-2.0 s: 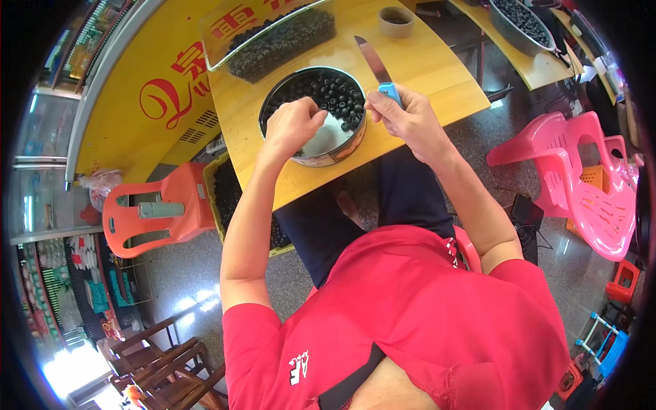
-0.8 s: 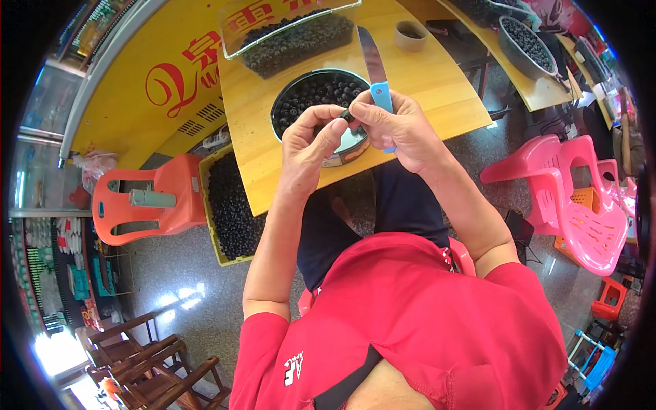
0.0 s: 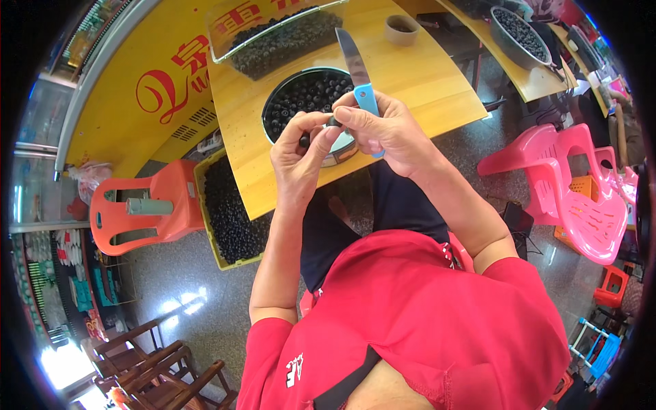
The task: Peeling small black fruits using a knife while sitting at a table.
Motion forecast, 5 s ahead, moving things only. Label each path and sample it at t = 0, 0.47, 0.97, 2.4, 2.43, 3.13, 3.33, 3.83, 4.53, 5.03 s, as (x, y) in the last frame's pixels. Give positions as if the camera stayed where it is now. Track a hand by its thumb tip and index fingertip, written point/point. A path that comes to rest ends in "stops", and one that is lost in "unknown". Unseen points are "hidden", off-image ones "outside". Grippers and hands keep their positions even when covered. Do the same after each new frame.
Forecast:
knife with blue handle: (362, 83) (342, 118) (332, 125) (328, 132) (328, 132) (334, 104) (331, 107) (305, 143) (298, 146) (298, 130)
small black fruit: (334, 121) (320, 120) (319, 119) (318, 124) (318, 124) (316, 129) (319, 133) (292, 147) (285, 143) (279, 161)
left hand: (336, 132)/(331, 119) (317, 131)/(314, 120) (320, 132)/(314, 120) (318, 135)/(312, 123) (319, 135)/(312, 123) (317, 137)/(312, 125) (318, 141)/(313, 131) (287, 156)/(286, 144) (281, 156)/(284, 141) (273, 168)/(274, 153)
right hand: (346, 109)/(338, 109) (345, 126)/(345, 112) (349, 129)/(346, 117) (345, 136)/(347, 125) (346, 136)/(348, 125) (331, 128)/(333, 134) (330, 126)/(326, 139) (313, 152)/(314, 142) (314, 150)/(315, 140) (314, 135)/(314, 127)

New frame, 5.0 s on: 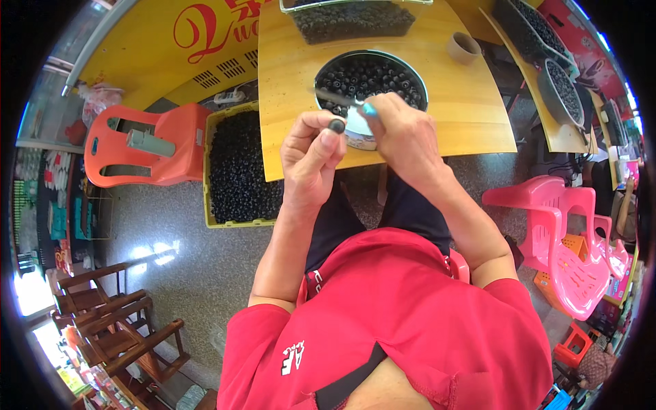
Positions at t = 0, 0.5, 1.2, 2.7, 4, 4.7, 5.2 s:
knife with blue handle: (355, 104) (454, 86) (458, 99) (429, 87) (386, 111) (408, 95) (441, 90)
small black fruit: (336, 126) (234, 176) hidden hidden hidden hidden hidden
small black fruit: hidden hidden hidden (393, 102) (379, 102) (382, 114) (369, 92)
left hand: (328, 131)/(333, 116) (221, 169)/(228, 162) (377, 107)/(383, 100) (390, 113)/(390, 99) (378, 110)/(377, 102) (381, 126)/(379, 112) (372, 106)/(369, 85)
right hand: (370, 114)/(372, 106) (448, 94)/(445, 99) (451, 103)/(449, 105) (409, 97)/(402, 102) (400, 121)/(404, 111) (396, 113)/(394, 119) (426, 102)/(417, 108)

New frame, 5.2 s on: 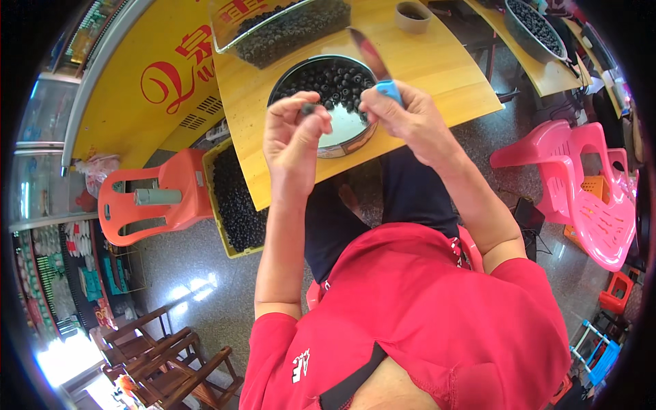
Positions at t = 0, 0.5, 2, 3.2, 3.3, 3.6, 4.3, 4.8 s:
knife with blue handle: (382, 77) (422, 76) (396, 77) (362, 79) (363, 79) (345, 104) (345, 109) (351, 89)
small black fruit: hidden hidden (350, 97) (340, 118) (340, 118) (327, 116) (331, 137) (329, 128)
left hand: (315, 120)/(305, 101) (330, 106)/(322, 104) (352, 106)/(343, 96) (347, 124)/(341, 113) (345, 124)/(340, 113) (326, 127)/(322, 117) (332, 144)/(325, 132) (332, 138)/(326, 127)
right hand: (369, 96)/(364, 104) (409, 91)/(403, 100) (385, 93)/(378, 100) (348, 102)/(347, 109) (348, 102)/(347, 110) (348, 119)/(349, 112) (362, 115)/(363, 104) (338, 117)/(341, 122)

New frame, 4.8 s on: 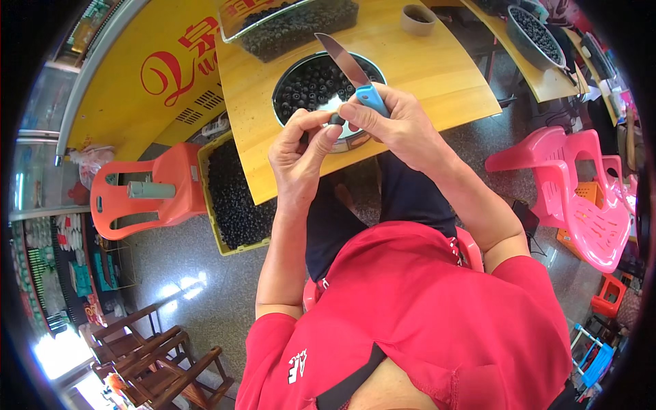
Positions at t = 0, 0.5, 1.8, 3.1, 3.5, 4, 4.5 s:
knife with blue handle: (361, 83) (332, 121) (327, 108) (440, 59) (434, 64) (432, 60) (423, 54)
small black fruit: (336, 120) (328, 116) (313, 136) hidden hidden hidden hidden
left hand: (339, 130)/(333, 119) (329, 129)/(321, 115) (318, 143)/(311, 133) (237, 160)/(239, 145) (342, 93)/(346, 85) (336, 85)/(332, 80) (286, 104)/(285, 95)
right hand: (347, 109)/(348, 115) (354, 124)/(344, 107) (320, 129)/(319, 143) (426, 67)/(421, 68) (422, 69)/(417, 70) (419, 67)/(413, 71) (413, 61)/(408, 64)

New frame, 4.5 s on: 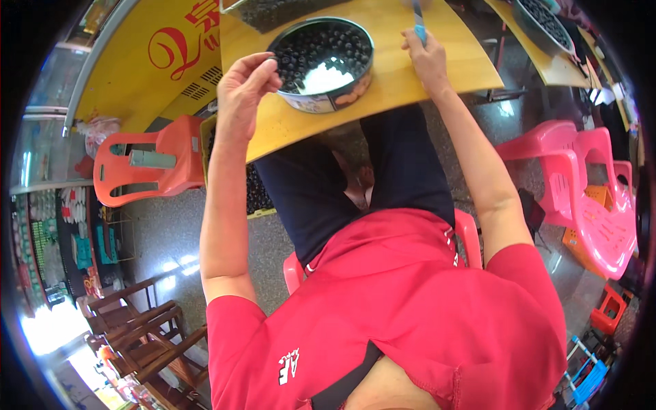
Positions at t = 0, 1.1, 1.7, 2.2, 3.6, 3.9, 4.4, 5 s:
knife with blue handle: (419, 24) (348, 44) (327, 34) (331, 26) (331, 50) (362, 33) (394, 34) (392, 34)
small black fruit: (274, 59) (320, 75) (315, 68) (314, 64) (306, 80) (285, 59) hidden hidden
left hand: (270, 62)/(271, 55) (320, 80)/(319, 68) (311, 73)/(315, 67) (317, 74)/(319, 66) (302, 83)/(300, 72) (273, 63)/(284, 60) (305, 33)/(310, 39) (347, 58)/(346, 51)
right hand: (408, 30)/(405, 34) (332, 67)/(331, 76) (319, 53)/(324, 64) (323, 51)/(325, 61) (346, 61)/(347, 51) (365, 43)/(374, 39) (396, 44)/(406, 46) (386, 50)/(390, 52)

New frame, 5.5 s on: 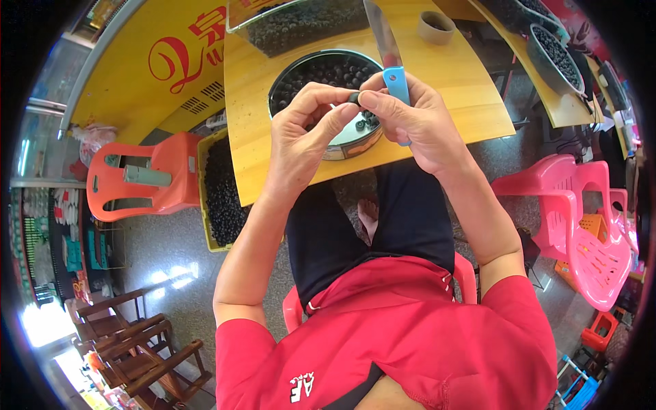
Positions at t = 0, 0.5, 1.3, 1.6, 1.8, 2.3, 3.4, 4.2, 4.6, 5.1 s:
knife with blue handle: (393, 67) (378, 68) (351, 109) (363, 87) (345, 85) (383, 67) (440, 86) (368, 87) (371, 85) (357, 101)
small black fruit: (355, 98) (347, 107) (334, 102) (330, 111) (326, 114) (216, 139) hidden hidden hidden hidden
left hand: (353, 110)/(352, 97) (346, 118)/(344, 107) (326, 113)/(329, 99) (327, 124)/(324, 113) (329, 125)/(323, 112) (220, 147)/(214, 139) (339, 101)/(335, 98) (345, 131)/(338, 110) (341, 132)/(338, 112) (332, 132)/(330, 119)
right hand: (369, 94)/(365, 92) (364, 93)/(357, 100) (367, 116)/(370, 103) (369, 102)/(376, 95) (338, 113)/(345, 122) (372, 91)/(365, 99) (429, 101)/(422, 108) (351, 116)/(347, 114) (352, 113)/(348, 111) (363, 118)/(361, 112)

